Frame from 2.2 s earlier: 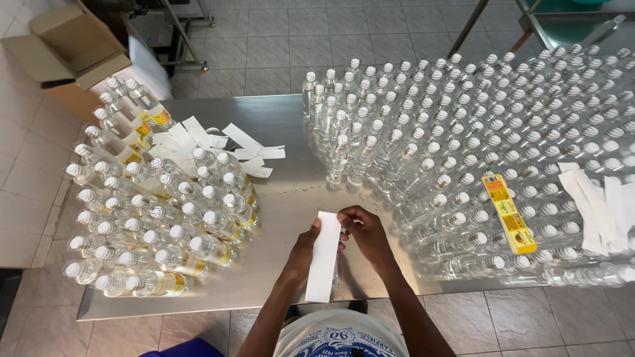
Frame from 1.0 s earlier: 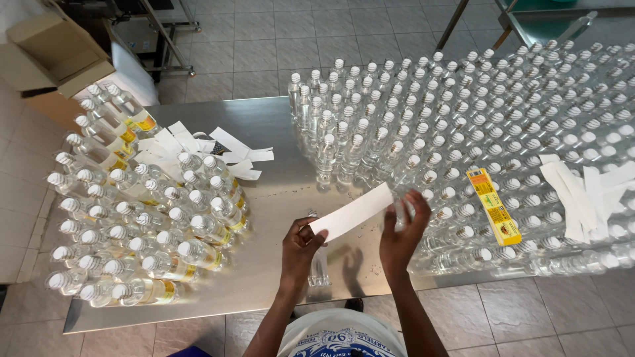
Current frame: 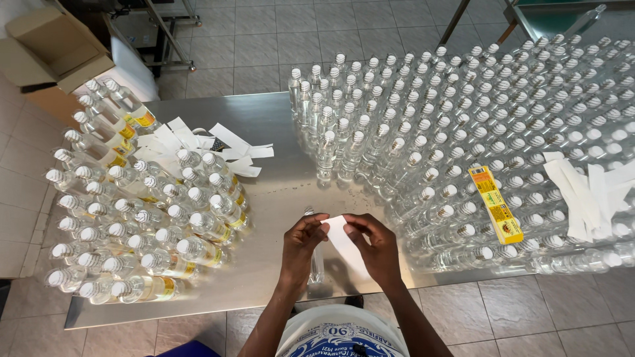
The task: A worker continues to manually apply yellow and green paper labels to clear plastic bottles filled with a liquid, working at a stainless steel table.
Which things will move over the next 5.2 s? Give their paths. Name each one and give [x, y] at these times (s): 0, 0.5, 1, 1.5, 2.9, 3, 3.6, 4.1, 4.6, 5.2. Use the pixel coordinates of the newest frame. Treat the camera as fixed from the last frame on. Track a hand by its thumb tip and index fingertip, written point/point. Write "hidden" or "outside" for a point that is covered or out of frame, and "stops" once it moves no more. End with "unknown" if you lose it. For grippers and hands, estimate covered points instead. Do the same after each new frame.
yellow and green label: [344, 243] [338, 258] [350, 229] [343, 218] [347, 252] [341, 238] [322, 231] [329, 229] [340, 243] [335, 253]
white backing strip: hidden hidden hidden [366, 209] [362, 239] [367, 228] [342, 238] [339, 225] [343, 211] hidden
left hand: [327, 227]/[327, 217] [331, 220]/[328, 212] [346, 237]/[349, 222] [306, 230]/[309, 231] [342, 238]/[345, 233] [332, 234]/[335, 228] [312, 229]/[313, 224] [312, 232]/[312, 231] [336, 245]/[317, 218] [332, 247]/[335, 245]
right hand: [347, 228]/[344, 217] [354, 228]/[349, 226] [349, 237]/[348, 233] [387, 215]/[389, 212] [363, 226]/[360, 224] [378, 217]/[376, 219] [355, 246]/[369, 216] [359, 229]/[403, 207] [348, 229]/[350, 226] [355, 260]/[333, 222]

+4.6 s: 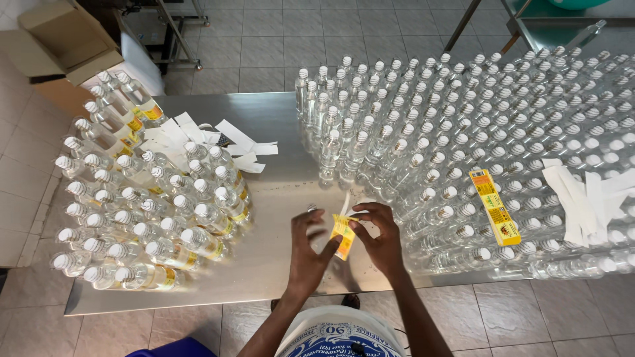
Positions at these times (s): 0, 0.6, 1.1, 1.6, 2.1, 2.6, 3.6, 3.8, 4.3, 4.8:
yellow and green label: [342, 236] [338, 245] [326, 246] [327, 258] [302, 205] [310, 225] [318, 258] stops
white backing strip: [346, 205] hidden hidden [341, 263] [381, 241] [361, 222] [363, 250] [357, 253] stops
left hand: [339, 238]/[321, 211] [336, 238]/[339, 237] [304, 217]/[308, 212] [311, 220]/[313, 218] [271, 198]/[272, 194] [287, 230]/[290, 225] [310, 262]/[288, 257] stops
right hand: [351, 223]/[353, 220] [356, 255]/[337, 216] [341, 255]/[330, 244] [331, 272]/[316, 261] [379, 244]/[369, 254] [339, 233]/[339, 231] [346, 260]/[347, 264] stops

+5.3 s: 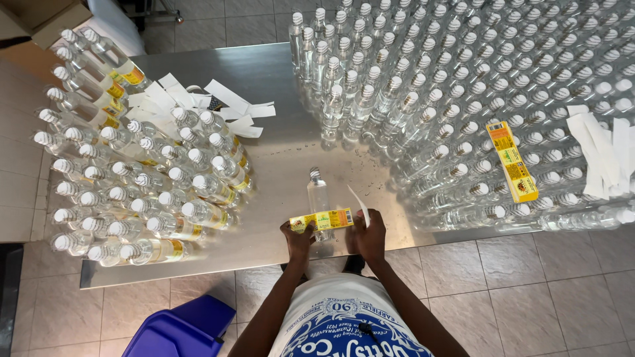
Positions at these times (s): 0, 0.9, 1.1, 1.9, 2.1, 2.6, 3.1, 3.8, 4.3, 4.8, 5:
clear plastic bottle with white cap: [319, 203] [314, 202] [313, 202] [316, 203] [311, 202] [247, 212] [237, 211] [232, 196] stops
yellow and green label: [321, 220] [308, 216] [307, 215] [314, 216] [312, 219] [257, 221] [244, 222] [243, 210] [241, 202] stops
white backing strip: [361, 206] [326, 207] [327, 206] [329, 208] [326, 208] [312, 193] [287, 142] [247, 121] stops
yellow and green label: hidden hidden hidden hidden hidden hidden hidden hidden [505, 146] [511, 150] [457, 153]
stack of yellow labels: [512, 162] [512, 162] [512, 162] [512, 162] [512, 162] [512, 162] [512, 162] [512, 162] [508, 152] [518, 150] [514, 163]
left hand: [314, 223]/[293, 223] [311, 213]/[291, 214] [309, 214]/[285, 214] [315, 214]/[300, 203] [323, 223]/[309, 204] [273, 220]/[246, 213] [254, 217]/[229, 211] [252, 208]/[255, 206] [260, 197]/[268, 196] [309, 203]/[317, 204] [352, 212]/[352, 195]
right hand: [354, 220]/[357, 215] [329, 210]/[328, 203] [328, 214]/[325, 211] [322, 217]/[319, 217] [320, 219]/[317, 217] [315, 202]/[318, 198] [289, 151]/[289, 149] [352, 189]/[345, 185] [505, 168]/[523, 154] [514, 164]/[527, 156] [454, 175]/[467, 160]

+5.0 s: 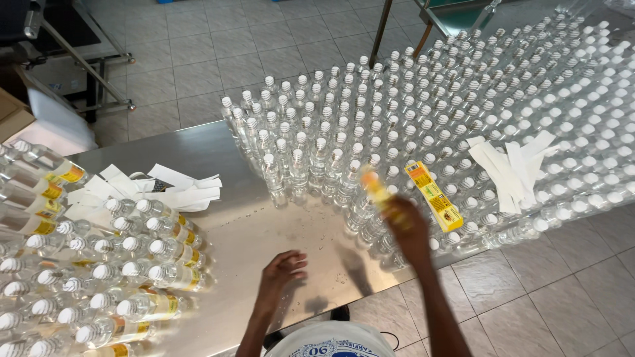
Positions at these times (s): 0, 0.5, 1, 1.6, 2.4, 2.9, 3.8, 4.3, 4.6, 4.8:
clear plastic bottle with white cap: [300, 175] [300, 175] [297, 215] [277, 287] [211, 303] stops
yellow and green label: [382, 196] [257, 277] [241, 288] [245, 284] [287, 285] [275, 259] [274, 249] [283, 263] [274, 257] [279, 254]
white backing strip: hidden hidden hidden hidden hidden hidden [294, 259] [283, 284] [272, 276] [267, 272]
left hand: [302, 269]/[300, 252] [254, 273]/[258, 276] [236, 283]/[235, 270] [232, 262]/[264, 251] [261, 257]/[268, 254] [268, 256]/[274, 253] [251, 250]/[255, 244] [256, 254]/[254, 241] [276, 277]/[264, 242] [275, 269]/[276, 245]
right hand: [384, 216]/[392, 201] [297, 189]/[316, 169] [289, 211]/[315, 188] [275, 273]/[282, 247] [277, 254]/[275, 243] [275, 263]/[275, 249] [324, 250]/[323, 244] [296, 245]/[293, 243] [286, 255]/[284, 252] [281, 264]/[276, 259]

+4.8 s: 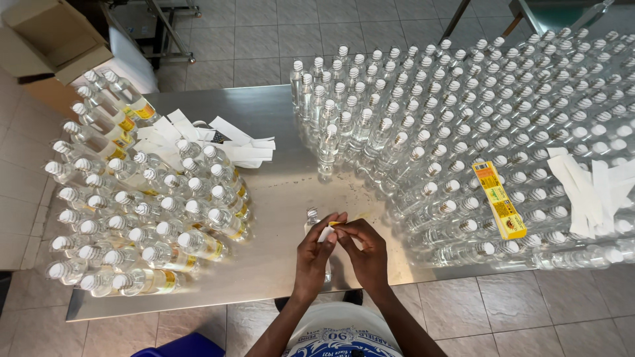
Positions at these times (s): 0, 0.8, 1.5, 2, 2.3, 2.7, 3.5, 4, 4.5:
yellow and green label: [339, 223] [350, 220] [333, 236] [343, 256] [340, 262] [329, 256] [323, 261] stops
white backing strip: [316, 239] [294, 223] [307, 284] [301, 309] [298, 313] stops
left hand: [335, 236]/[337, 215] [271, 216]/[272, 209] [301, 224]/[323, 230] [318, 250]/[319, 251] [322, 257]/[326, 264] [308, 254]/[305, 261] [300, 265]/[300, 271] stops
right hand: [338, 233]/[334, 228] [385, 224]/[382, 223] [355, 255]/[349, 253] [355, 266]/[353, 261] [354, 264]/[347, 261] [354, 256]/[352, 235] [341, 255]/[347, 243] stops

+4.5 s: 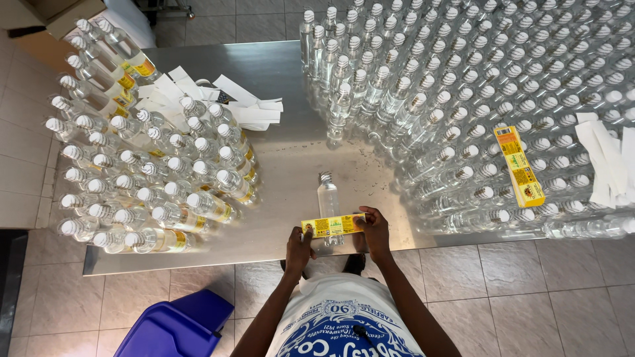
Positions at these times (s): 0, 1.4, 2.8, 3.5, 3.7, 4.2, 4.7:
clear plastic bottle with white cap: [329, 207] [314, 202] [346, 191] [255, 220] [237, 211] stops
yellow and green label: [333, 226] [317, 214] [335, 211] [262, 226] [246, 216] stops
white backing strip: [303, 276] hidden hidden [252, 279] [251, 280] [234, 104] [208, 81]
left hand: [310, 228]/[311, 233] [307, 221]/[306, 224] [339, 228]/[323, 199] [237, 248]/[242, 236] [240, 243]/[245, 236] [239, 128]/[251, 121] [218, 93]/[212, 69]
right hand: [351, 219]/[359, 208] [305, 213]/[317, 210] [332, 207]/[326, 187] [250, 235]/[254, 208] [247, 224]/[255, 199] [389, 208]/[386, 201] [507, 172]/[509, 162]

